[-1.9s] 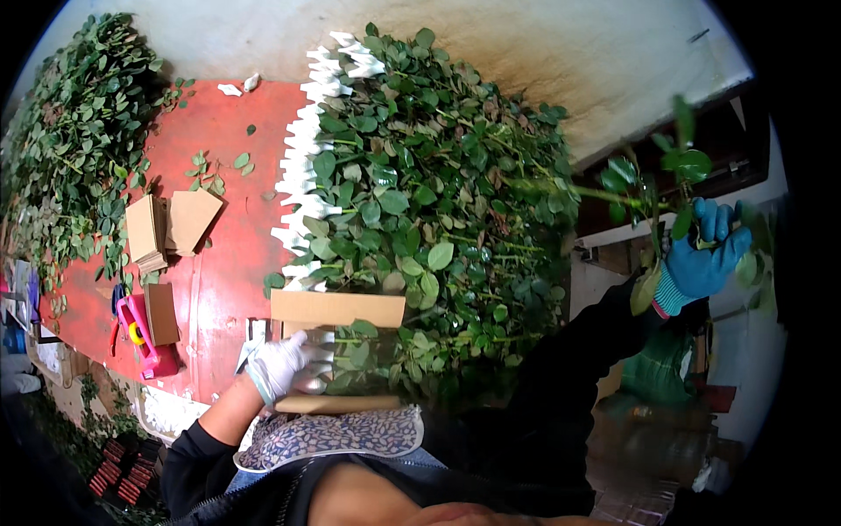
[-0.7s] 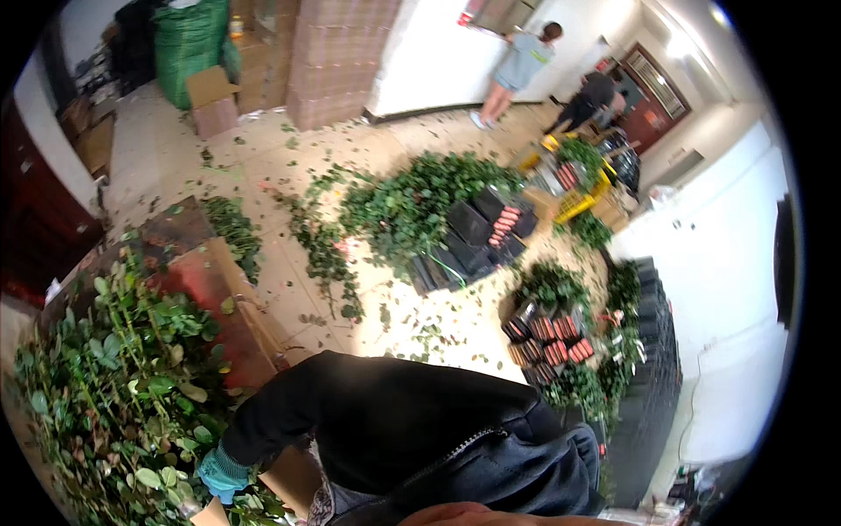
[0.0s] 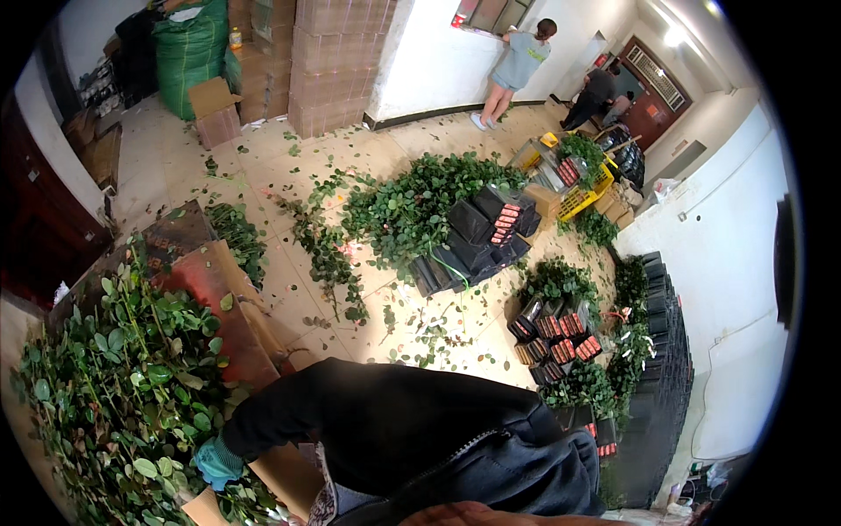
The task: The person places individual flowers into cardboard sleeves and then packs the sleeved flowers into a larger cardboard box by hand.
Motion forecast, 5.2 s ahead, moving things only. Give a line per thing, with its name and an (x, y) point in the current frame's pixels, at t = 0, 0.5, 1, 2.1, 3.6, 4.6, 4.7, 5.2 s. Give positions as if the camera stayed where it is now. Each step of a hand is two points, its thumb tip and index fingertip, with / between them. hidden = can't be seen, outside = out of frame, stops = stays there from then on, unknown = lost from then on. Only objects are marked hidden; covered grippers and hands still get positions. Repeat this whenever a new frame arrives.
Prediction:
pink rose with long leafy stem: hidden hidden hidden (232, 485) (238, 503) stops
left hand: (224, 459)/(193, 451) (231, 468)/(201, 461) (248, 474)/(217, 467) (306, 513)/(281, 516) outside outside outside outside
right hand: (232, 479)/(224, 477) (232, 482)/(225, 480) (234, 484)/(227, 480) (241, 470)/(222, 481) (260, 493)/(258, 498) (259, 483)/(254, 487) (258, 482)/(254, 487) (269, 490)/(262, 494)

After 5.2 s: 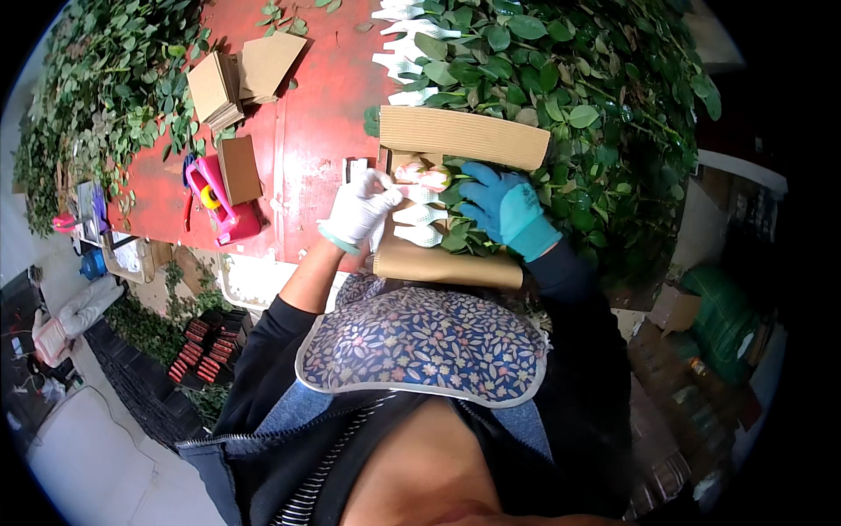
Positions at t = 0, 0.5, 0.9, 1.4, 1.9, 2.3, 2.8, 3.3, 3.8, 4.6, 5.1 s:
white mesh bud sleeve: (415, 193) (353, 248) hidden hidden hidden hidden hidden hidden hidden hidden hidden
white mesh bud sleeve: (418, 214) (418, 214) (425, 213) (281, 290) hidden hidden hidden hidden hidden hidden hidden
white mesh bud sleeve: (419, 235) (419, 235) (419, 235) (419, 235) (418, 232) (419, 232) (331, 257) hidden hidden hidden hidden
left hand: (392, 193)/(390, 188) (359, 210)/(352, 208) (408, 214)/(400, 215) (275, 294)/(266, 282) (399, 234)/(396, 222) (411, 235)/(402, 223) (316, 267)/(303, 267) (399, 202)/(397, 176) (407, 203)/(407, 176) (404, 211)/(405, 187) (413, 233)/(426, 222)
right hand: (470, 207)/(471, 194) (472, 219)/(470, 202) (475, 217)/(479, 209) (490, 219)/(479, 204) (452, 238)/(460, 235) (449, 238)/(459, 234) (454, 240)/(461, 238) (457, 237)/(463, 235) (455, 240)/(462, 239) (457, 239)/(462, 235) (452, 213)/(455, 198)

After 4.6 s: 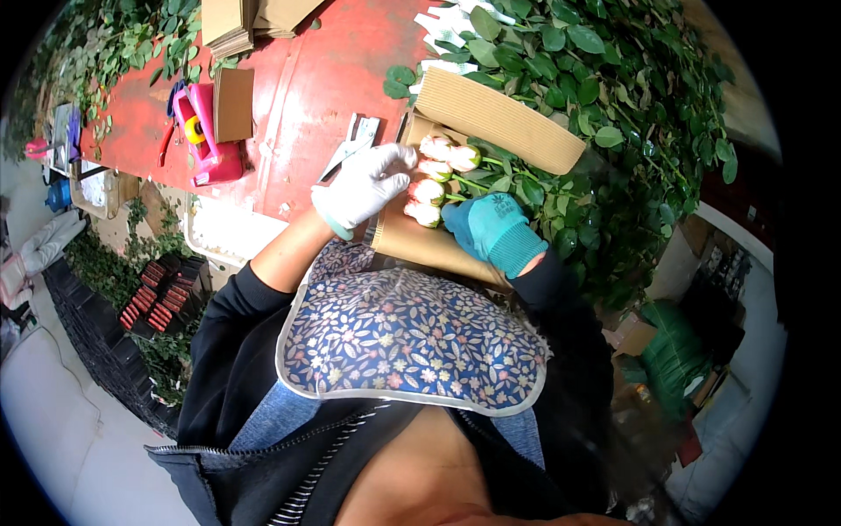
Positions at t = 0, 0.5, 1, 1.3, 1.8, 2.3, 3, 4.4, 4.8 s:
left hand: (409, 184)/(414, 158) (416, 209)/(430, 200) (419, 205)/(435, 195) (422, 206)/(437, 194) (430, 196)/(440, 172) (428, 201)/(441, 174) (423, 201)/(440, 174) stops
right hand: (456, 224)/(461, 221) (459, 197)/(464, 182) (473, 189)/(480, 176) (470, 193)/(483, 177) (483, 193)/(491, 174) (483, 158)/(500, 153) (464, 156)/(474, 137) stops

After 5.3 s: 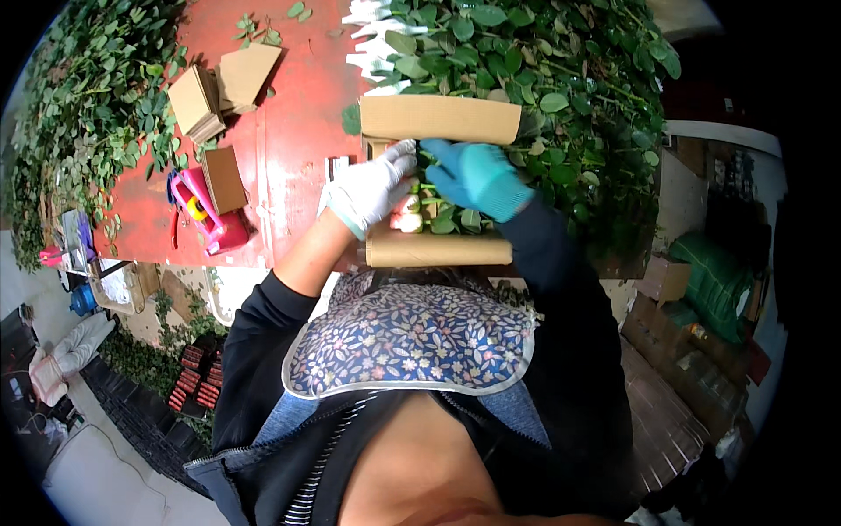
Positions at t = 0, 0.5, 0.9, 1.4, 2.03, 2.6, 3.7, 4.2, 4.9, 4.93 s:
pink rose with long leafy stem: (469, 154) (451, 149) stops
left hand: (404, 187)/(411, 164) (354, 195)/(353, 187) (369, 187)/(362, 191) (365, 224)/(356, 212) (373, 209)/(369, 204) (376, 211)/(373, 207) (387, 190)/(374, 169) (390, 184)/(402, 170) (361, 177)/(376, 163) (366, 179)/(380, 166)
right hand: (436, 168)/(437, 149) (500, 203)/(488, 194) (488, 201)/(474, 197) (482, 232)/(467, 215) (424, 197)/(418, 161) (429, 202)/(419, 168) (422, 174)/(430, 169) (422, 168)/(423, 143) (423, 181)/(424, 167) (423, 185)/(428, 173)

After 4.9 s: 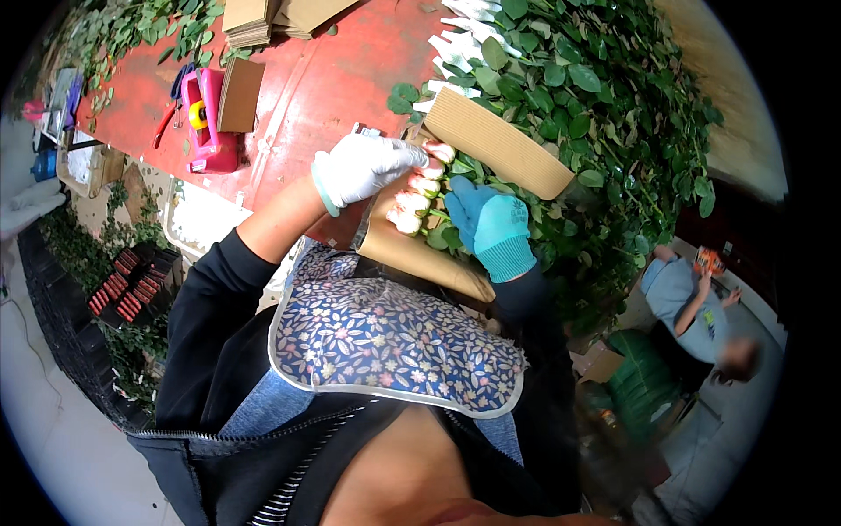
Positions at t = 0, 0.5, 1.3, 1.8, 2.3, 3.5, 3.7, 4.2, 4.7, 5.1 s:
large flat cardboard sheet: hidden hidden hidden hidden hidden (415, 246) (428, 255) (436, 261) (478, 222) (470, 234)
left hand: (404, 167)/(423, 160) (413, 167)/(426, 160) (400, 202)/(422, 194) (403, 205)/(422, 192) (420, 205)/(427, 187) (407, 215)/(432, 175) (414, 213)/(440, 176) (423, 198)/(442, 176) (425, 188)/(433, 169) (403, 167)/(416, 161)
right hand: (453, 198)/(461, 188) (443, 202)/(446, 198) (446, 200)/(454, 196) (452, 189)/(454, 188) (461, 180)/(470, 160) (455, 284)/(455, 235) (476, 293)/(480, 240) (476, 295)/(509, 278) (552, 259)/(555, 247) (557, 267)/(547, 255)

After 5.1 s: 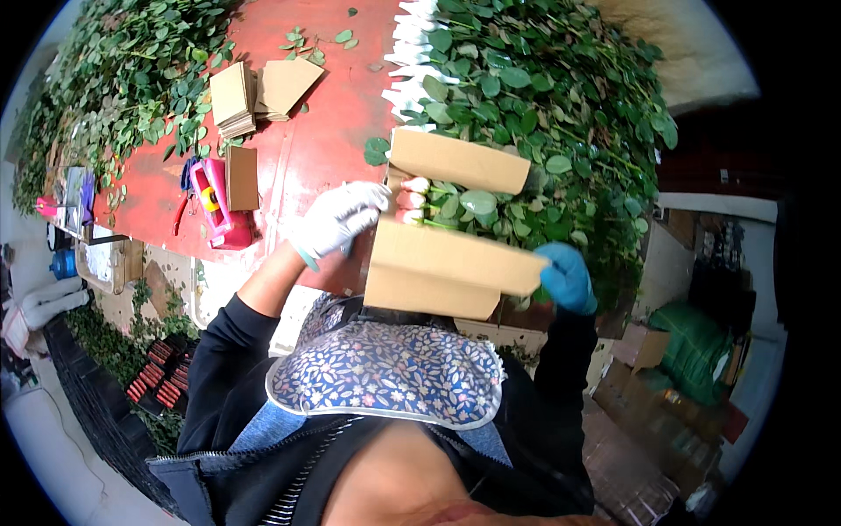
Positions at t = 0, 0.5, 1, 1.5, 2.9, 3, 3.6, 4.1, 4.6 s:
large flat cardboard sheet: (456, 256) (452, 317) (452, 317) (452, 317) (446, 234) (447, 232) (440, 234) (441, 238) (454, 232)
small cardboard rectangle: (242, 178) (242, 178) (242, 178) (242, 178) (242, 178) (242, 178) (247, 174) (241, 188) (431, 231)
left hand: (373, 213)/(384, 204) (399, 259)/(417, 239) (404, 263)/(419, 242) (409, 253)/(427, 232) (431, 277)/(439, 243) (432, 278)/(439, 244) (262, 179)/(240, 157) (233, 189)/(226, 173) (418, 234)/(414, 221)
right hand: (543, 262)/(533, 253) (443, 244)/(440, 206) (440, 245)/(438, 209) (529, 380)/(522, 308) (446, 232)/(436, 204) (447, 230)/(439, 203) (445, 233)/(438, 204) (443, 237)/(435, 208) (447, 241)/(441, 210)

